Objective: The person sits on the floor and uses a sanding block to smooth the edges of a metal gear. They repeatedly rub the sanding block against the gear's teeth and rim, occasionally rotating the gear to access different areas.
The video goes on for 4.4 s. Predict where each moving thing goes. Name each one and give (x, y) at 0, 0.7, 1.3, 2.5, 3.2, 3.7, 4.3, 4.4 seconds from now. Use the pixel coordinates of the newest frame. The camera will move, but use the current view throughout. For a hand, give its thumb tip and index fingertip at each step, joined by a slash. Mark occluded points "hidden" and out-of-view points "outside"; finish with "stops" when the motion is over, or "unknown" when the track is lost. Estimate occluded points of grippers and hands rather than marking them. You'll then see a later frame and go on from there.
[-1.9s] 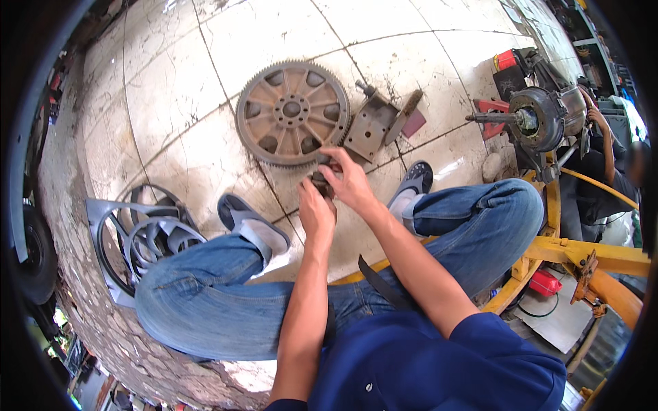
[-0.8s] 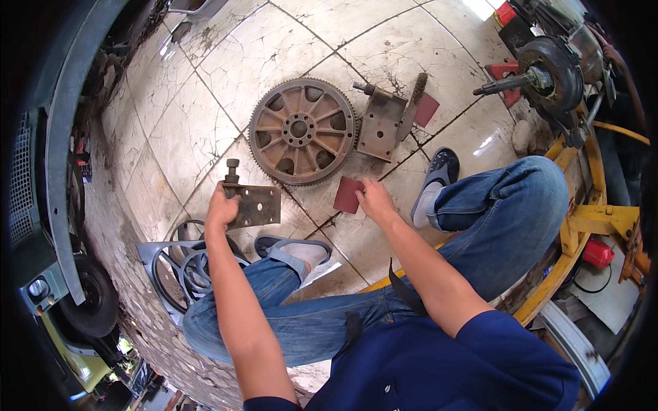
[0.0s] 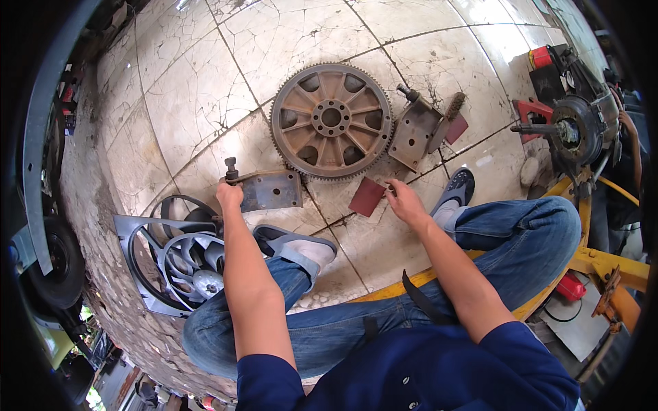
rusty brown steel bracket with bolt: (415, 135) (415, 135) (415, 135) (415, 135) (412, 135) (415, 133) (390, 141) (382, 170)
black rubber bushing: (390, 188) (380, 189) hidden (405, 183) (442, 107) (494, 124) (503, 81) (493, 80)
left hand: (239, 185)/(229, 181) (359, 172)/(359, 159) (349, 178)/(349, 158) (335, 183)/(338, 160) (404, 162)/(392, 163) (411, 148)/(398, 154) (367, 147)/(353, 149) (344, 175)/(333, 175)
right hand: (387, 193)/(387, 182) (376, 194)/(376, 184) (367, 204)/(365, 182) (399, 185)/(406, 181) (433, 115)/(440, 104) (494, 144)/(489, 110) (499, 99)/(497, 67) (487, 99)/(481, 69)

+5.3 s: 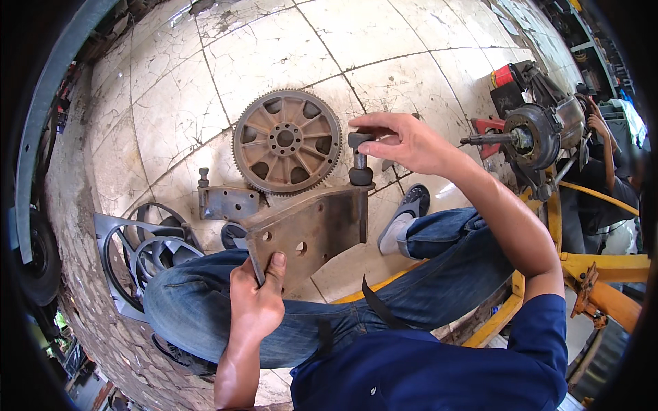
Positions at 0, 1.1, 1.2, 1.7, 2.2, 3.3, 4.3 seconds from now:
rusty brown steel bracket with bolt: (308, 230) (320, 235) (322, 234) (321, 235) (329, 239) (337, 255) (355, 154)
black rubber bushing: (361, 140) (371, 160) (369, 161) (365, 177) (375, 177) (369, 200) (374, 128)
left hand: (277, 251)/(281, 251) (302, 256)/(301, 261) (304, 256)/(301, 261) (304, 258)/(300, 259) (310, 261)/(307, 262) (313, 258)/(310, 260) (339, 141)/(326, 144)
right hand: (363, 148)/(355, 129) (362, 171)/(365, 156) (362, 171)/(366, 156) (364, 196)/(353, 159) (371, 202)/(358, 177) (364, 223)/(366, 179) (402, 137)/(398, 108)

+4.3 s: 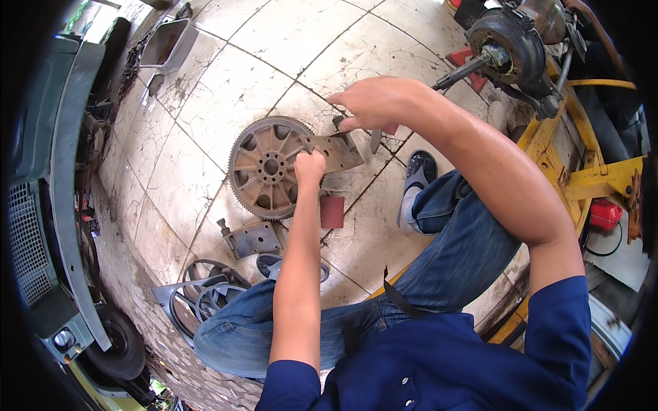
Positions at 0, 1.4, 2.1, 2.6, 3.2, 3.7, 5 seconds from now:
dark red sandpaper piece: (332, 212) (332, 212) (330, 219) (332, 209) (328, 194) (333, 133) (310, 180)
black rubber bushing: (339, 121) (371, 120) stops
left hand: (317, 147)/(310, 154) (235, 223)/(224, 222) (231, 217)/(223, 220) (248, 193)/(238, 195) (262, 238)/(254, 244) (259, 201)/(251, 199) (234, 226)/(222, 228)
right hand: (346, 128)/(335, 99) (347, 151)/(338, 125) (339, 216)/(332, 211) (343, 206)/(339, 196) (339, 192)/(335, 180) (368, 129)/(345, 124) (363, 172)/(333, 164)

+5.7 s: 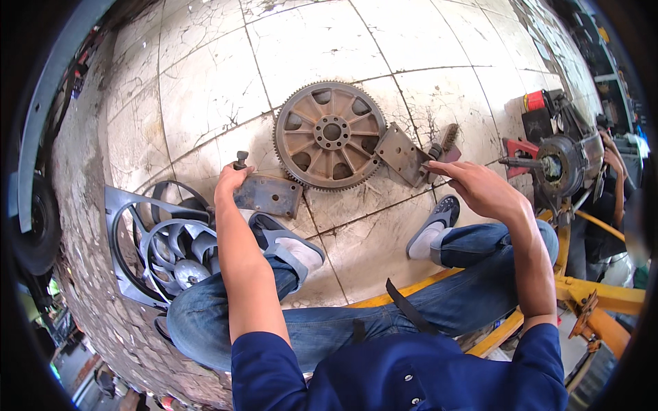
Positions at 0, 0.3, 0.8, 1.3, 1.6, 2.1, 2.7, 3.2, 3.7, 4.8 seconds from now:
grey steel bracket with bolt: (268, 194) (264, 197) (292, 196) (372, 162) (373, 172) (368, 180) (373, 172) (365, 173) (380, 174) (379, 175)
dark red sandpaper piece: (430, 169) (438, 179) (467, 195) (468, 178) (465, 189) (463, 191) (454, 194) (461, 193) (416, 157) (396, 158)
left hand: (252, 169)/(242, 171) (252, 175)/(240, 176) (279, 202)/(258, 193) (350, 167)/(340, 163) (356, 176)/(347, 174) (355, 185)/(339, 186) (361, 185)/(339, 179) (371, 175)/(351, 154) (380, 176)/(368, 158) (381, 183)/(378, 170)
right hand: (454, 184)/(434, 164) (460, 193)/(437, 170) (489, 209)/(471, 181) (485, 198)/(469, 170) (484, 207)/(468, 178) (486, 209)/(466, 182) (474, 211)/(456, 183) (482, 210)/(463, 183) (430, 178)/(417, 153) (399, 180)/(396, 161)

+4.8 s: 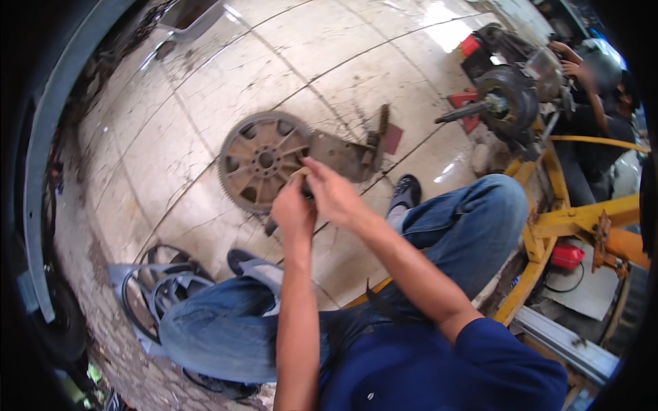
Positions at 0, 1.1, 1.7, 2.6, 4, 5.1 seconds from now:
right hand: (312, 182)/(309, 164) (317, 189)/(313, 168) (313, 190)/(312, 168) (311, 190)/(310, 169) (323, 186)/(317, 172) (314, 196)/(307, 177)

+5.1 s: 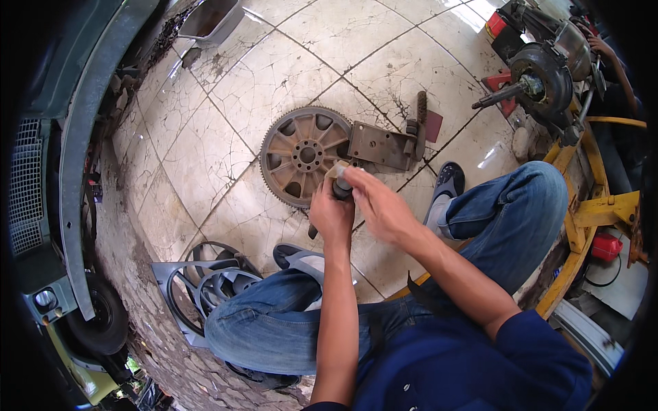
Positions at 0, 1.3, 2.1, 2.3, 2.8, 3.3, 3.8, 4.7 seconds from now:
dark red sandpaper piece: (340, 172) (348, 160) stops
left hand: (350, 188)/(338, 179) (356, 189)/(341, 169) (359, 187)/(344, 169) (358, 186)/(344, 170) (359, 190)/(346, 173) stops
right hand: (358, 194)/(350, 175) (358, 184)/(354, 165) stops

